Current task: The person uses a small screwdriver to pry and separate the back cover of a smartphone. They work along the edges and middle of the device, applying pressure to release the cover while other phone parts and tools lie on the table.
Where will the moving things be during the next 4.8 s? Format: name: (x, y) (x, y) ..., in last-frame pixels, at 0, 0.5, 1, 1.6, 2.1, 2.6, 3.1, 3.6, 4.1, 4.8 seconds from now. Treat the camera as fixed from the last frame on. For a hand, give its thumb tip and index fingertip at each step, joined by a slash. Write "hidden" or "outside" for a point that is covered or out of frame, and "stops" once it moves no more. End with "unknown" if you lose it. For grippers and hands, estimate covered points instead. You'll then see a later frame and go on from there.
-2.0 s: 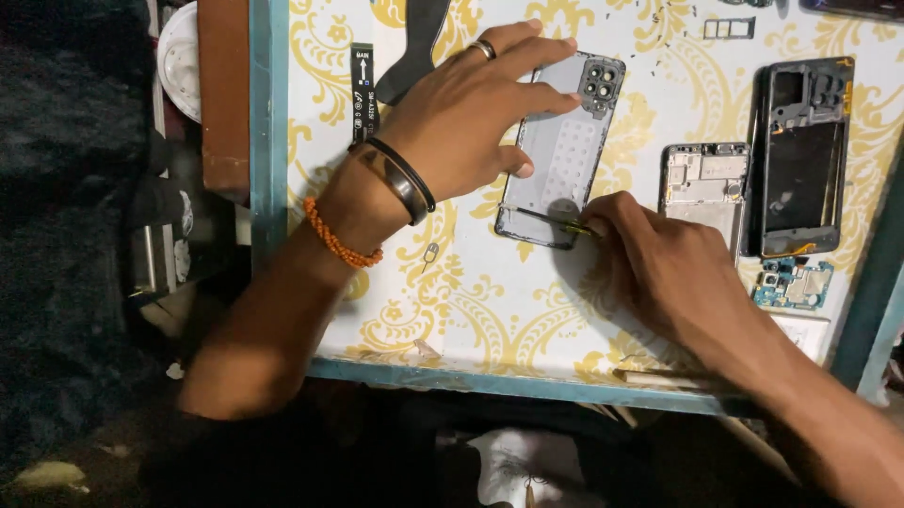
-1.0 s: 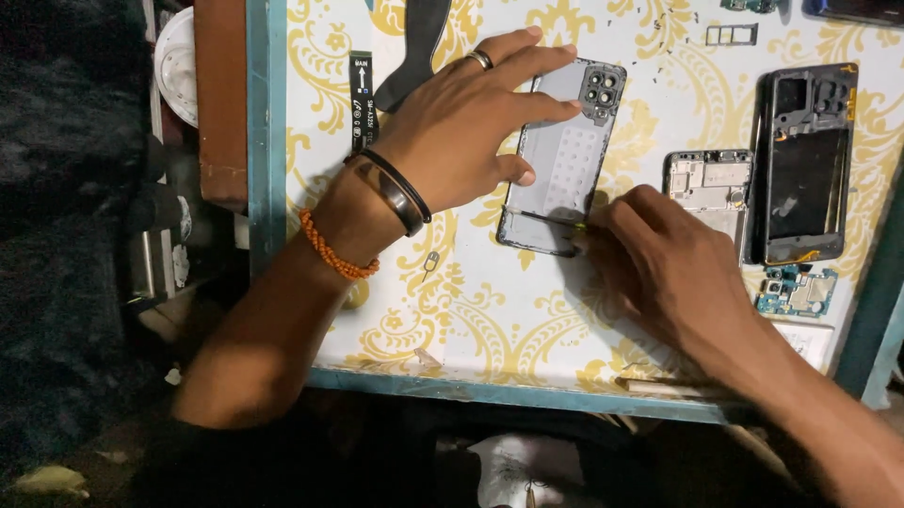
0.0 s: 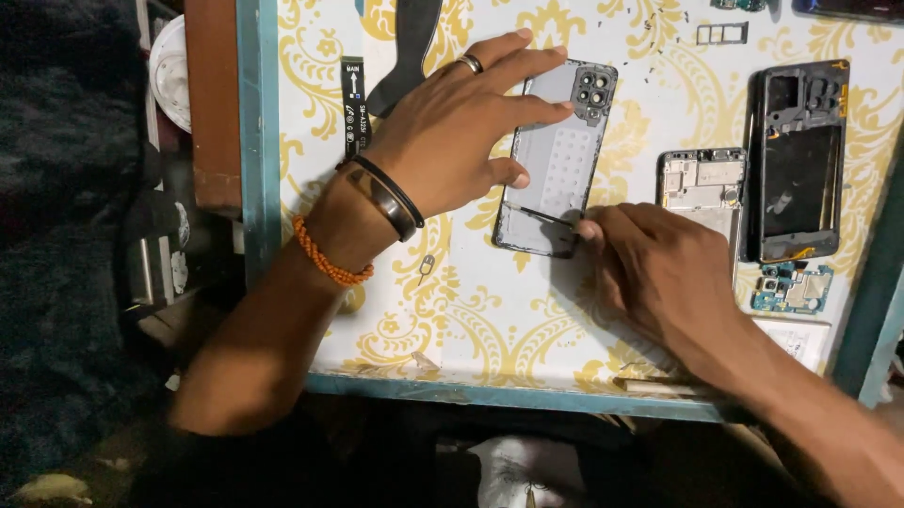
small yellow-handled screwdriver: (571, 224) (576, 218) (575, 225) (572, 222) (582, 220) (586, 214) (585, 207) (585, 200) (590, 197) (594, 197)
left hand: (515, 177)/(565, 113) (517, 177)/(566, 115) (516, 177)/(565, 117) (519, 179)/(563, 119) (524, 186)/(563, 125) (522, 166)/(568, 129) (521, 238)/(563, 122) stops
right hand: (610, 241)/(596, 228) (615, 250)/(602, 216) (578, 253)/(610, 221) (623, 245)/(610, 206) (602, 225)/(624, 232) (587, 232)/(613, 220) (623, 231)/(617, 214) (619, 233)/(614, 209) (646, 219)/(624, 193) (639, 209)/(638, 214)

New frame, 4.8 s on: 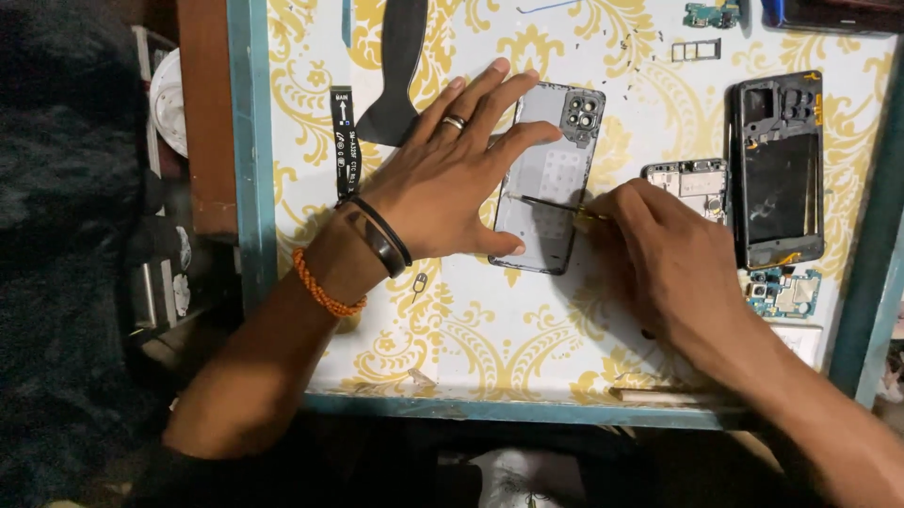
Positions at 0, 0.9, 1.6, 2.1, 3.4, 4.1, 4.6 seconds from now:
small yellow-handled screwdriver: (579, 210) (575, 210) (576, 208) (575, 205) (580, 191) (653, 178) (646, 195)
grey phone back cover: (547, 178) (548, 178) (548, 178) (549, 178) (548, 179) (553, 197) (554, 204)
left hand: (510, 250)/(551, 137) (513, 253)/(552, 139) (512, 254)/(551, 138) (510, 253)/(553, 135) (509, 253)/(552, 137) (533, 241)/(545, 157) (603, 185)/(589, 178)
right hand: (623, 220)/(622, 225) (583, 220)/(614, 220) (590, 205)/(615, 238) (590, 202)/(621, 228) (594, 193)/(618, 209) (667, 192)/(676, 202) (666, 208)/(665, 208)

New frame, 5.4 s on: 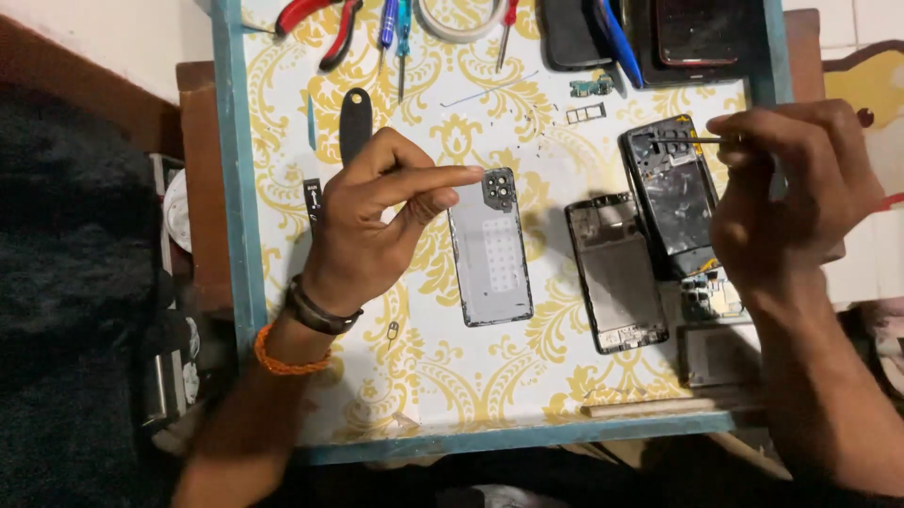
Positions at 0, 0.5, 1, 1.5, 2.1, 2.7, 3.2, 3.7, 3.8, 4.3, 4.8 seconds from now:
small yellow-handled screwdriver: (723, 140) (695, 181) (660, 184) (639, 197) (635, 193) (635, 196) (632, 195) (630, 195) stops
left hand: (451, 197)/(469, 167) (450, 191)/(480, 147) (347, 237)/(324, 241) (154, 489)/(152, 471) outside/(238, 486) outside outside outside outside outside outside
right hand: (756, 119)/(724, 127) (733, 158)/(700, 165) (667, 180)/(662, 175) (642, 204)/(641, 184) (642, 208)/(635, 189) (640, 209)/(635, 190) (641, 208)/(634, 188) (634, 208)/(631, 189) (634, 210)/(631, 188) (633, 212)/(628, 188) (628, 205)/(626, 186)

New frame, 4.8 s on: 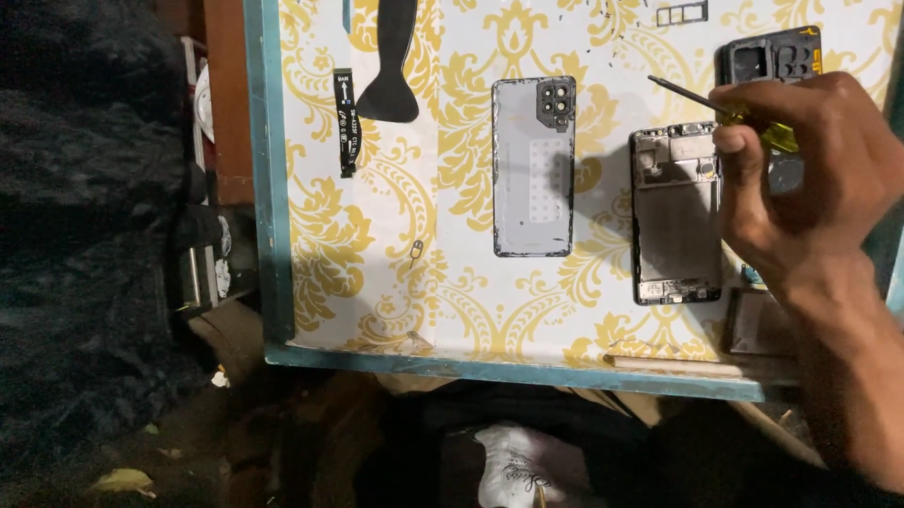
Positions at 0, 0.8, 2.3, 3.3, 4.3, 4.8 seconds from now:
small yellow-handled screwdriver: (727, 111) (718, 108) (566, 229) (534, 240) (536, 240) (542, 234)
left hand: (273, 472)/(272, 469) (269, 458)/(263, 472) (382, 234)/(398, 215) (481, 185)/(503, 118) stops
right hand: (732, 124)/(732, 102) (722, 123)/(722, 105) (600, 260)/(567, 226) (579, 263)/(527, 232) (577, 261)/(535, 229) (562, 249)/(551, 215)

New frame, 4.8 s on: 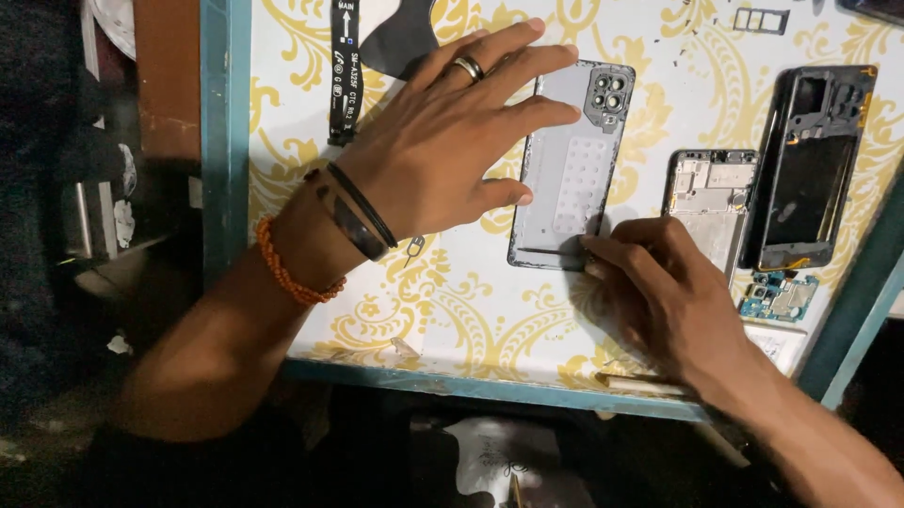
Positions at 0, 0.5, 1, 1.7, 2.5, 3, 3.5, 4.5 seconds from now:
right hand: (599, 276)/(595, 237) (616, 296)/(594, 248) (604, 283)/(591, 248) (603, 288)/(593, 246) (610, 295)/(592, 253) (623, 284)/(595, 242) (611, 294)/(595, 250) (614, 281)/(607, 249)

